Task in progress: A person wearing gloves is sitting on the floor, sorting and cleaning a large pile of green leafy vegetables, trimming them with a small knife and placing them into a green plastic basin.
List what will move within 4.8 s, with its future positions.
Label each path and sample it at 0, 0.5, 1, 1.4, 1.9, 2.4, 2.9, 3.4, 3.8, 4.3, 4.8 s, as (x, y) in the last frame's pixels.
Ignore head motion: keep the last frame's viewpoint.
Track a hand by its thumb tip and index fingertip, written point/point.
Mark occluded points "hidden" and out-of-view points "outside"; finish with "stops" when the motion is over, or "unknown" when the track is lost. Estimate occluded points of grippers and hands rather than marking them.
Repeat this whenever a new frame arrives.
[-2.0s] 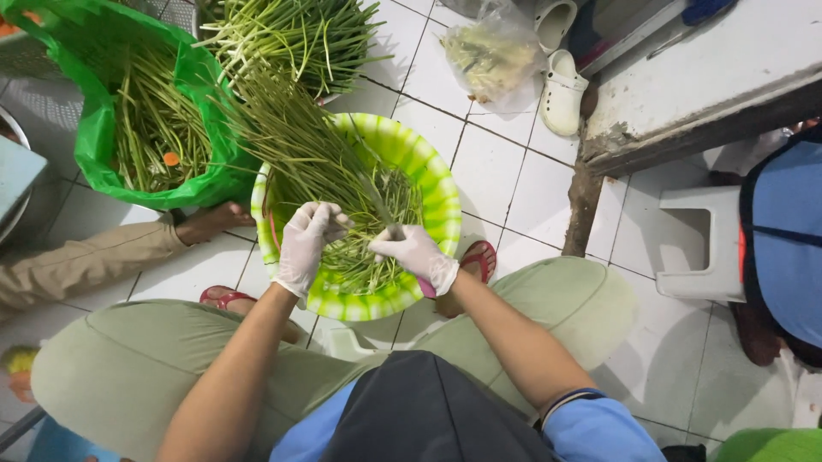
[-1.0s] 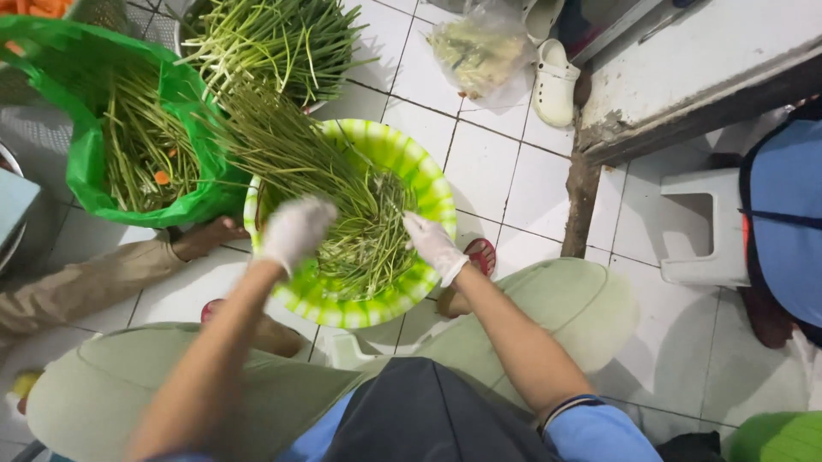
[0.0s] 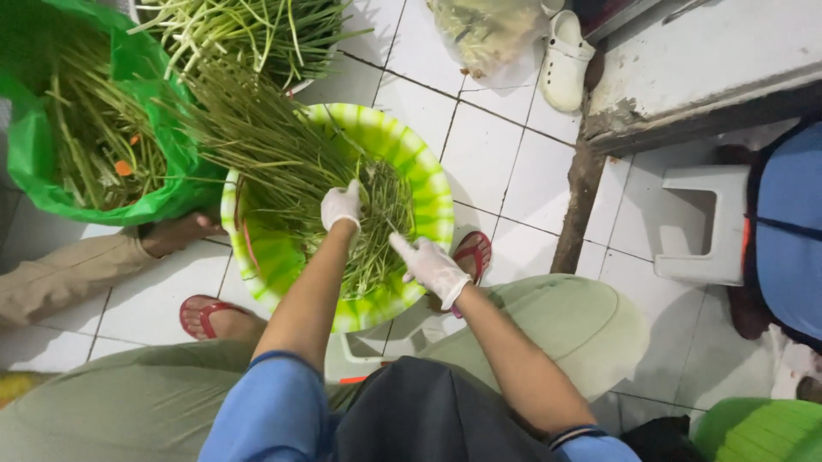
knife with pink handle: (399, 237) (396, 241) (391, 245) (388, 249) (389, 264) (394, 307) (393, 243) (383, 204) (427, 252) hidden hidden
green onion stalk: hidden (314, 208) (294, 252) (297, 250) (292, 256) (293, 253) (334, 242) (337, 275) (318, 273) hidden hidden
left hand: (356, 184)/(347, 196) (326, 209)/(322, 223) (323, 251)/(332, 261) (334, 262)/(328, 265) (314, 247)/(315, 255) (313, 249)/(317, 250) (339, 277)/(344, 286) (344, 290)/(345, 291) (328, 289)/(324, 291) (320, 187)/(312, 191) outside
right hand: (394, 241)/(412, 254) (395, 236)/(415, 236) (357, 269)/(364, 247) (352, 263)/(358, 251) (358, 262)/(367, 267) (371, 261)/(376, 283) (399, 227)/(374, 205) (390, 216)/(385, 199) (411, 230)/(416, 215) (390, 262)/(389, 261) (401, 256)/(410, 241)

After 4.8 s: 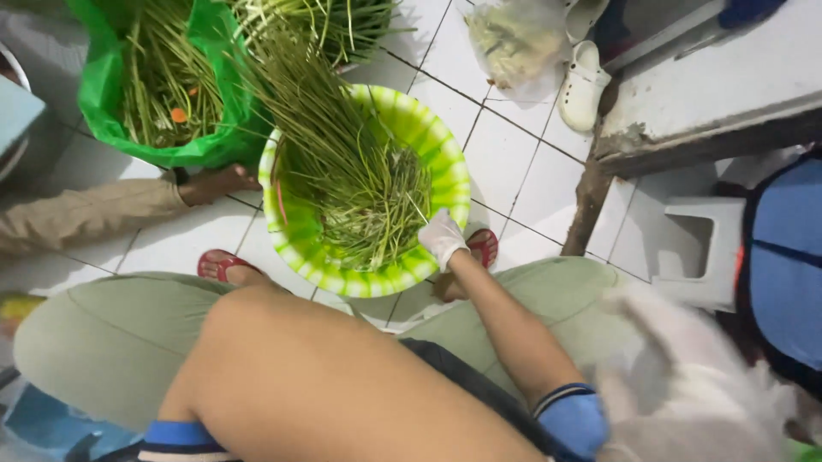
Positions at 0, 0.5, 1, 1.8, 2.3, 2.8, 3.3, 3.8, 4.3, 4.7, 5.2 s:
knife with pink handle: hidden hidden hidden hidden (435, 209) (413, 207) (423, 201) (431, 203) (431, 194) (452, 200) (427, 198)
green onion stalk: hidden hidden (360, 184) (323, 175) (314, 163) (320, 163) (352, 181) (360, 180) (309, 178) (286, 162) (325, 192)
left hand: (754, 403)/(707, 362) (375, 172)/(367, 170) (379, 188)/(369, 193) (372, 201)/(368, 196) (343, 165)/(344, 172) (362, 179)/(361, 184) (373, 198)/(373, 187) (377, 201)/(374, 188) (359, 190)/(359, 182) (306, 163)/(309, 152) (348, 206)/(361, 191)
right hand: (427, 229)/(435, 219) (433, 212)/(431, 217) (433, 215)/(432, 222) (390, 222)/(392, 214) (410, 212)/(415, 209) (381, 215)/(387, 203) (393, 216)/(400, 208) (397, 205)/(405, 204) (404, 194)/(411, 198) (430, 199)/(431, 203) (424, 180)/(419, 173)

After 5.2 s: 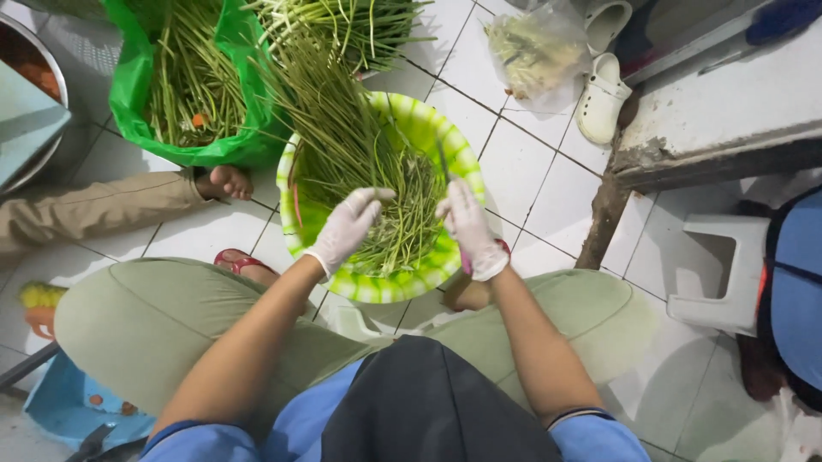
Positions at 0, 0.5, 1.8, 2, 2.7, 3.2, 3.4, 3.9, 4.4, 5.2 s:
knife with pink handle: (453, 203) (456, 186) (448, 199) (452, 220) (449, 231) (443, 230) (453, 231) (452, 197) (434, 215) (451, 204)
green onion stalk: (357, 195) (377, 217) (369, 223) (371, 224) (343, 215) (346, 220) (348, 220) (356, 224) (382, 224) (379, 229)
left hand: (378, 209)/(392, 195) (380, 234)/(390, 231) (374, 231)/(382, 231) (378, 234)/(385, 238) (338, 234)/(342, 227) (340, 237)/(344, 229) (342, 238)/(345, 230) (351, 244)/(353, 234) (385, 230)/(390, 228) (379, 237)/(381, 228)
right hand: (452, 185)/(446, 179) (462, 169)/(453, 151) (450, 179)/(434, 174) (442, 186)/(436, 188) (424, 238)/(427, 204) (421, 231)/(429, 225) (426, 231)/(431, 207) (432, 212)/(432, 203) (408, 231)/(408, 218) (424, 217)/(423, 200)

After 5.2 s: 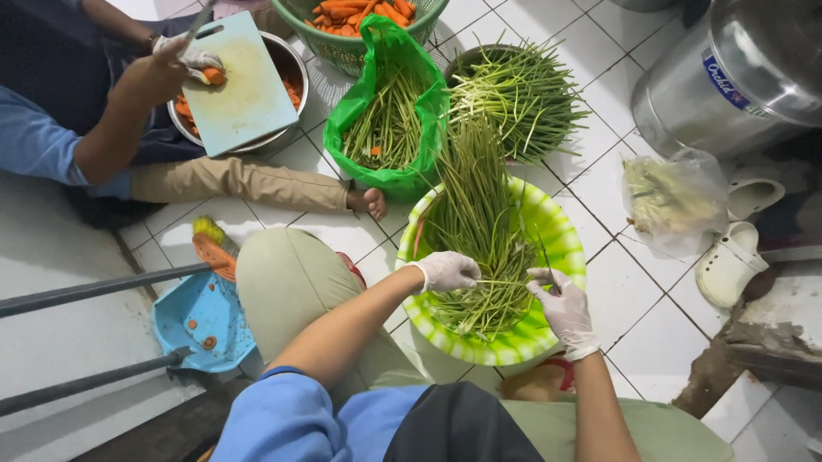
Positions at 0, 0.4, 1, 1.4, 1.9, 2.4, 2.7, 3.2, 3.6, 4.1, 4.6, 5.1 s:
knife with pink handle: (555, 285) (564, 282) (577, 287) (577, 308) (558, 302) (575, 322) (545, 324) (549, 310) (566, 300) (578, 296) (528, 297) (533, 292)
green onion stalk: (478, 280) (460, 249) (471, 79) hidden hidden hidden hidden hidden hidden hidden hidden hidden
green onion stalk: hidden hidden hidden hidden hidden hidden hidden (448, 227) (458, 208) (468, 231) (477, 255) (468, 241)
left hand: (474, 287)/(477, 280) (455, 253)/(458, 249) (482, 91)/(475, 59) (484, 248)/(482, 249) (523, 270)/(521, 271) (460, 297)/(452, 295) (466, 267)/(456, 264) (459, 229)/(451, 231) (470, 211)/(463, 210) (478, 243)/(479, 243) (497, 265)/(493, 264) (484, 253)/(481, 249)
right hand: (525, 286)/(529, 271) (540, 288)/(546, 272) (561, 289)/(567, 274) (553, 286)/(572, 289) (546, 300)/(575, 281) (556, 315)/(590, 304) (533, 312)/(562, 312) (539, 302)/(563, 304) (550, 291)/(565, 292) (545, 284)/(554, 268) (500, 295)/(507, 290) (510, 288)/(518, 285)

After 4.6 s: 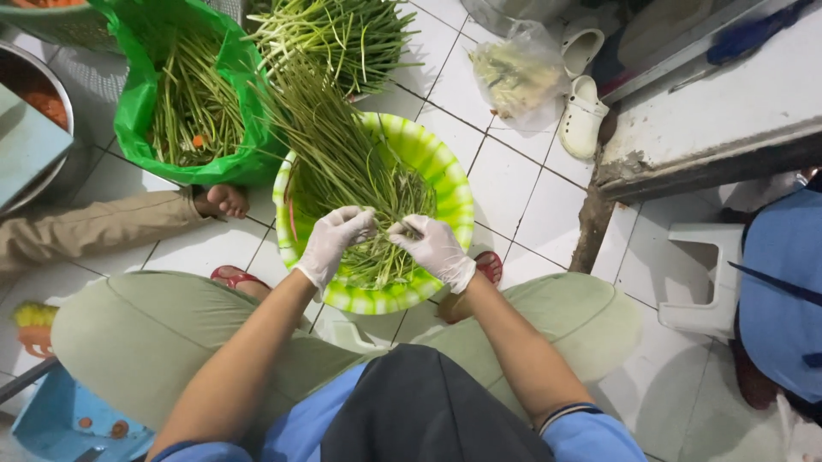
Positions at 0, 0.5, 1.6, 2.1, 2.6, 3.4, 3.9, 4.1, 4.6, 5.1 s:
knife with pink handle: (414, 231) (419, 223) hidden (409, 229) (434, 215) (425, 217) (424, 235) (424, 224) (439, 223) (451, 222)
green onion stalk: (349, 212) (335, 200) (325, 200) (336, 202) (303, 185) (328, 195) (373, 226) (375, 225) (313, 1) hidden
left hand: (372, 213)/(370, 213) (356, 206)/(353, 202) (346, 206)/(341, 199) (358, 206)/(352, 210) (314, 179)/(311, 179) (349, 203)/(346, 197) (377, 241)/(378, 232) (380, 236)/(379, 228) (331, 48)/(314, 18) (378, 194)/(370, 205)
right hand: (388, 241)/(393, 233) (396, 228)/(403, 223) (399, 248)/(404, 233) (378, 245)/(385, 236) (407, 223)/(412, 222) (404, 215)/(402, 206) (415, 207)/(408, 187) (406, 209)/(402, 193) (424, 214)/(421, 213) (436, 210)/(446, 230)

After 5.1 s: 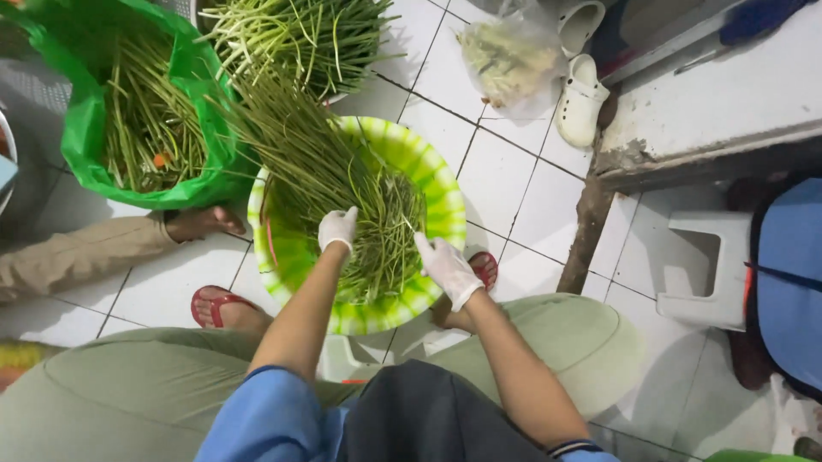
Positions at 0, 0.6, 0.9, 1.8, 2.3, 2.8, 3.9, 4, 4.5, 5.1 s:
knife with pink handle: (429, 246) (429, 237) (432, 223) (422, 221) (407, 220) (369, 244) (376, 241) (384, 237) (395, 233) (389, 242)
green onion stalk: hidden (318, 189) (305, 181) (255, 243) (264, 236) (283, 239) (287, 239) (291, 239) (304, 247) (277, 224)
left hand: (354, 209)/(348, 220) (334, 191)/(330, 197) (322, 189)/(315, 194) (274, 232)/(280, 240) (284, 234)/(290, 243) (315, 244)/(314, 238) (332, 251)/(323, 241) (331, 251)/(322, 239) (336, 258)/(328, 247) (281, 224)/(299, 221)
right hand: (411, 237)/(425, 252) (413, 228)/(425, 239) (405, 226)/(416, 223) (393, 215)/(393, 212) (382, 227)/(381, 208) (347, 255)/(351, 245) (351, 251)/(356, 241) (359, 241)/(362, 235) (379, 253)/(380, 242) (372, 258)/(377, 257)

